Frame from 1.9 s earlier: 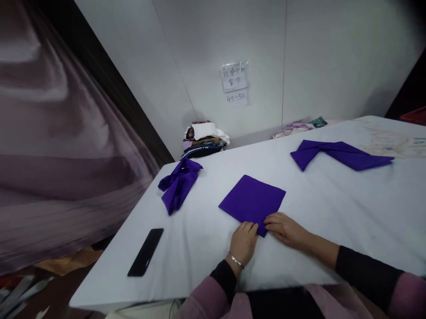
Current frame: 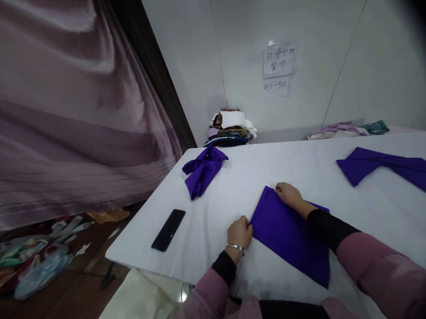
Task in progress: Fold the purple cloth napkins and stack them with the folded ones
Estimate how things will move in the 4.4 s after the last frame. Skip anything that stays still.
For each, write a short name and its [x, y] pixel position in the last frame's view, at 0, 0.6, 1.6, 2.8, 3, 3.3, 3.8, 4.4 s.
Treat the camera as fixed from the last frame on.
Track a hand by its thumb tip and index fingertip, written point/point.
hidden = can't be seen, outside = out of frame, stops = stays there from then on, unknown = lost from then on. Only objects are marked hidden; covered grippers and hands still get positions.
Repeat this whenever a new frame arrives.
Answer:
purple cloth napkin: [293, 232] [292, 231] [289, 228] [291, 226] stops
left hand: [248, 226]/[248, 225] [276, 199]/[271, 188] [272, 200]/[272, 189] [255, 203]/[255, 197] [262, 237]/[266, 232] [303, 265]/[306, 260] [311, 268]/[311, 270] [317, 282]/[317, 276]
right hand: [276, 190]/[276, 191] [279, 189]/[279, 191] [263, 190]/[263, 183] [317, 228]/[306, 213] [336, 257]/[320, 244] [336, 274]/[321, 264] [329, 274]/[317, 269] [332, 283]/[317, 277]

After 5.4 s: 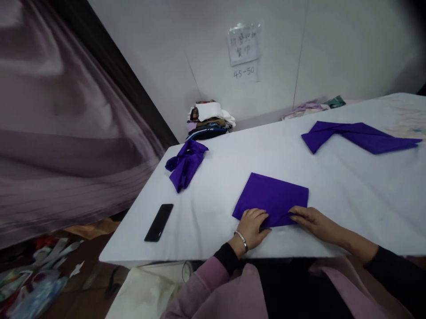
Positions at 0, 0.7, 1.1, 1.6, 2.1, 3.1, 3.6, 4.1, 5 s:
purple cloth napkin: [272, 198] [261, 192] [262, 192] [262, 192] [262, 192] [263, 192] [265, 190] [263, 191] [259, 193]
left hand: [271, 232]/[271, 215] [241, 211]/[239, 202] [239, 211]/[236, 203] [235, 216]/[233, 203] [233, 212]/[233, 205] [232, 218]/[232, 214] [235, 218]/[236, 216] [233, 217]/[235, 217] [231, 219]/[235, 219]
right hand: [291, 216]/[289, 221] [259, 176]/[257, 179] [257, 177]/[254, 173] [257, 177]/[254, 172] [256, 176]/[254, 173] [257, 176]/[255, 173] [260, 172]/[258, 169] [258, 174]/[256, 171] [253, 178]/[248, 175]

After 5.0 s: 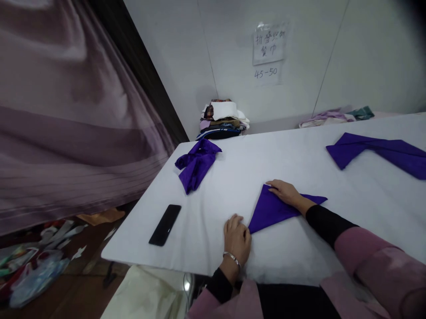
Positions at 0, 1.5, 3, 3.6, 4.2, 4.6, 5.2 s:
left hand: [245, 231]/[249, 233] [241, 237]/[246, 234] [278, 205]/[276, 191] [279, 204]/[271, 190] unknown
right hand: [270, 188]/[264, 184] [270, 188]/[269, 184] [271, 188]/[267, 184] [320, 187]/[316, 184] [320, 200]/[322, 203] [314, 199]/[324, 205] [324, 204]/[324, 204]

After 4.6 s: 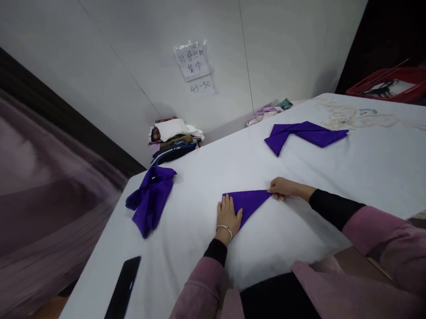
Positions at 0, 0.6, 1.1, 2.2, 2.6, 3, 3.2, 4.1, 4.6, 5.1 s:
right hand: [265, 193]/[274, 194] [273, 194]/[274, 194] [268, 194]/[274, 195] [275, 196]/[276, 196] [267, 192]/[266, 188] [264, 196]/[259, 192] [263, 194]/[259, 192] [272, 196]/[267, 192] [241, 219]/[235, 202] [235, 212]/[233, 195]

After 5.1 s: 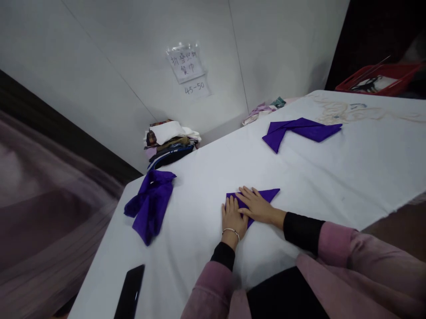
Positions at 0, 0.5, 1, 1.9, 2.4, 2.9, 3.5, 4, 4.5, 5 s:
left hand: [245, 212]/[237, 198] [246, 210]/[236, 198] [247, 214]/[243, 198] [248, 212]/[237, 199] [233, 212]/[224, 203] [256, 232]/[240, 213] [220, 264]/[212, 251] [224, 260]/[226, 257] [255, 228]/[244, 211] unknown
right hand: [239, 211]/[236, 194] [271, 178]/[268, 168] [227, 217]/[223, 200] [244, 219]/[236, 201] [246, 220]/[237, 201] [246, 219]/[237, 201] [247, 218]/[238, 200] [247, 217]/[237, 200] [246, 217]/[236, 200] [249, 214]/[238, 197]

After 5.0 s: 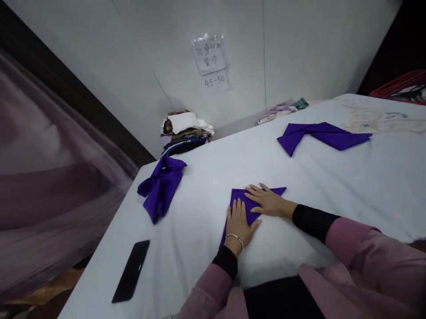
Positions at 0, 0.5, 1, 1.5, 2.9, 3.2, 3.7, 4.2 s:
right hand: [252, 212]/[244, 194] [268, 189]/[260, 176] [261, 201]/[254, 184] [241, 217]/[234, 200] [244, 208]/[236, 196] [247, 208]/[235, 197] [243, 206]/[235, 195] [243, 206]/[235, 195]

